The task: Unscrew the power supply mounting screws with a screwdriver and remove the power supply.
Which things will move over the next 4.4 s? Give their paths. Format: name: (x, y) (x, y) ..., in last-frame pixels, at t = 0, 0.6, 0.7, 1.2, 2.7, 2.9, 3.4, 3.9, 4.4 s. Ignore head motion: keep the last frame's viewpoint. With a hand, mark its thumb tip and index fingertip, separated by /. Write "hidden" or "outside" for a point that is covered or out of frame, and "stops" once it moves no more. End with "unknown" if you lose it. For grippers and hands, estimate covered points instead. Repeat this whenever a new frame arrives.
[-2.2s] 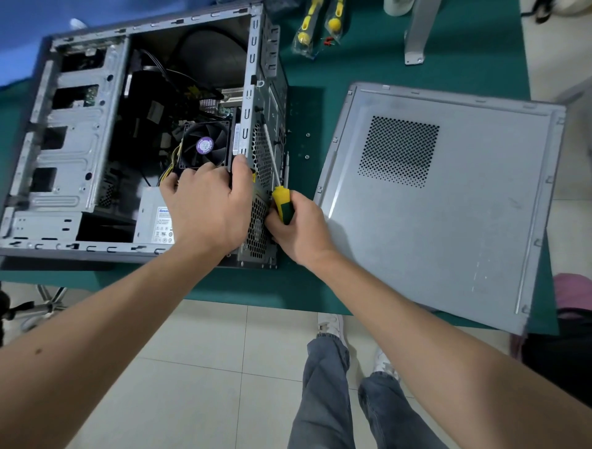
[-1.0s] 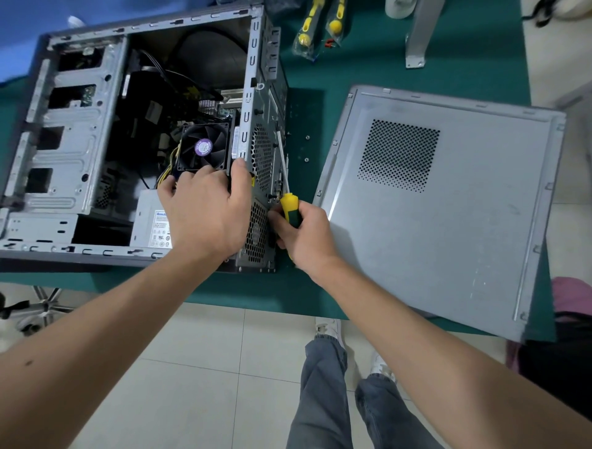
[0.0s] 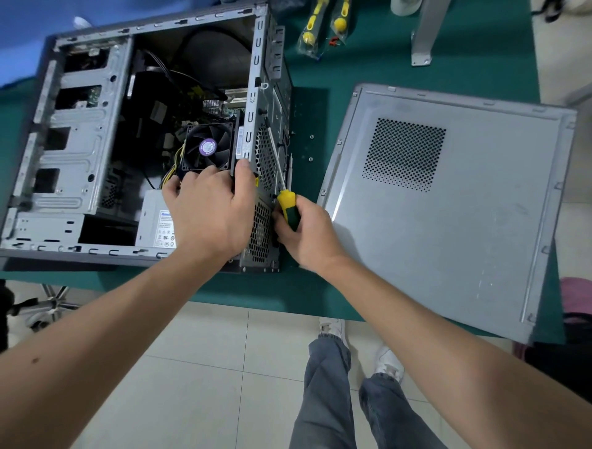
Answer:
yellow and green screwdriver: (286, 198) (288, 200) (290, 201) (344, 204) (345, 229) (346, 216) (346, 207) stops
right hand: (276, 212)/(280, 217) (274, 212)/(276, 217) (272, 212)/(274, 217) (347, 229)/(345, 209) (358, 233)/(352, 223) (370, 216)/(361, 204) (377, 206)/(382, 183) (382, 199)/(381, 175) (377, 185)/(375, 190)

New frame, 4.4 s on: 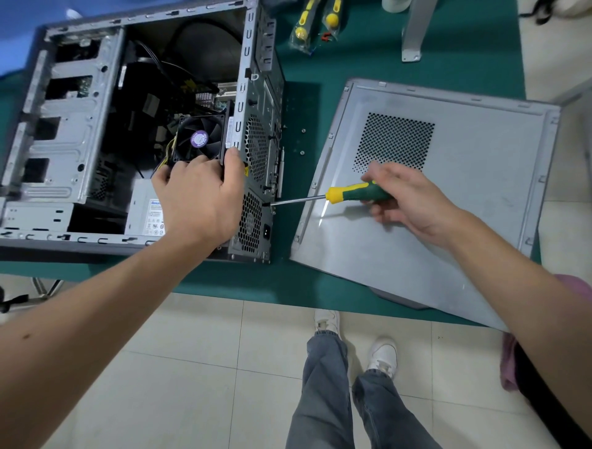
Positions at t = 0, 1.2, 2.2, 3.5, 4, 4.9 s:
yellow and green screwdriver: (336, 194) (336, 201) (349, 207) (337, 209) (336, 212) (337, 220)
right hand: (366, 176)/(365, 182) (364, 182)/(362, 191) (377, 194)/(374, 198) (361, 219)/(363, 203) (353, 215)/(354, 204) (352, 210)/(360, 209)

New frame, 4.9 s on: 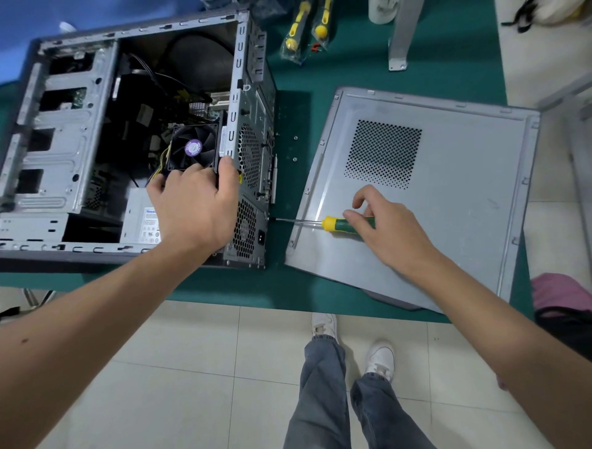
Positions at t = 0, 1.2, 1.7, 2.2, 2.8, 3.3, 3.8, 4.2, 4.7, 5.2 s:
yellow and green screwdriver: (330, 224) (330, 210) (329, 215) (331, 214) (330, 216) (352, 222) (361, 223) (378, 223) (360, 191) (305, 186)
small metal screw: (272, 218) (272, 218) (272, 218) (270, 219) (270, 224) (284, 220) (294, 215) (313, 212) (355, 109) (263, 133)
right hand: (345, 214)/(352, 213) (347, 203)/(357, 198) (351, 198)/(357, 205) (352, 213)/(357, 191) (350, 198)/(354, 206) (378, 230)/(383, 212) (395, 239)/(374, 218) (412, 239)/(393, 215) (343, 221)/(337, 208) (307, 210)/(306, 208)

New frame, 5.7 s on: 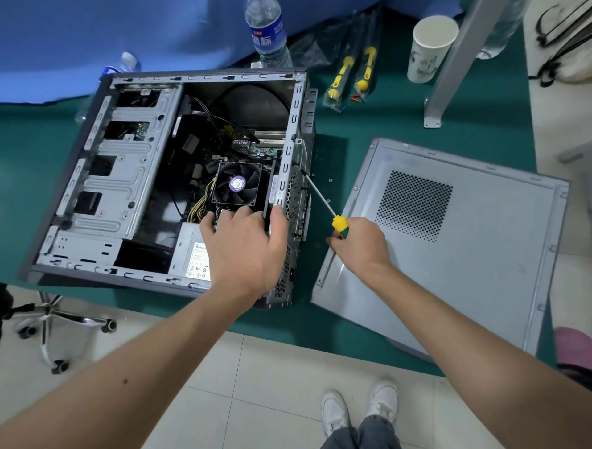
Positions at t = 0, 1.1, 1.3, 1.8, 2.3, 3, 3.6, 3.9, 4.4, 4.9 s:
yellow and green screwdriver: (339, 223) (352, 251) (359, 287) (361, 317) (358, 316) (357, 308) stops
small metal screw: (303, 171) (322, 192) (326, 195) stops
right hand: (330, 237)/(337, 240) (354, 275)/(356, 253) (368, 302)/(363, 287) (371, 321)/(368, 314) (367, 320)/(365, 312) (367, 298)/(374, 316) (389, 287)/(386, 317) (380, 302)/(395, 296) (380, 301)/(388, 314) (389, 298)/(382, 301)

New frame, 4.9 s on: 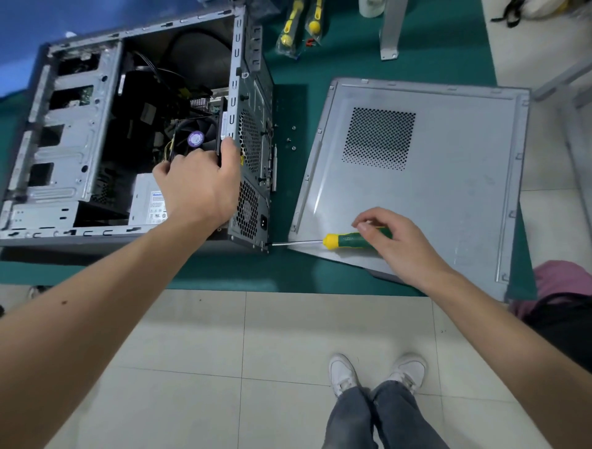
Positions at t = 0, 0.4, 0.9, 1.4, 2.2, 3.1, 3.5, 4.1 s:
yellow and green screwdriver: (332, 242) (332, 236) (333, 238) (331, 237) (332, 238) (333, 240) (352, 227) (385, 213)
left hand: (224, 139)/(221, 190) (225, 138)/(222, 191) (223, 140)/(221, 192) (243, 152)/(236, 125) (264, 232)/(275, 229) (265, 237)/(272, 238) (277, 216)/(275, 214) (283, 164)/(287, 164)
right hand: (361, 226)/(355, 230) (361, 229)/(361, 222) (356, 229)/(359, 229) (355, 224)/(357, 224) (362, 233)/(363, 221) (363, 243)/(362, 223) (384, 234)/(390, 215) (417, 209)/(423, 205)

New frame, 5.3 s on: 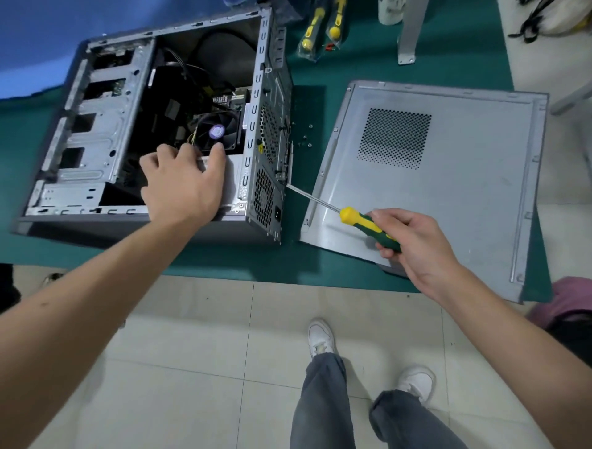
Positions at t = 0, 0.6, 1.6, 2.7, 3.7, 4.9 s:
yellow and green screwdriver: (350, 216) (317, 195) (286, 166) (287, 166) (287, 166) (337, 170)
left hand: (217, 143)/(201, 165) (221, 144)/(209, 170) stops
right hand: (371, 213)/(363, 219) (302, 217)/(309, 214) (273, 187)/(281, 195) (277, 187)/(285, 196) (277, 185)/(286, 195) (334, 188)/(334, 173)

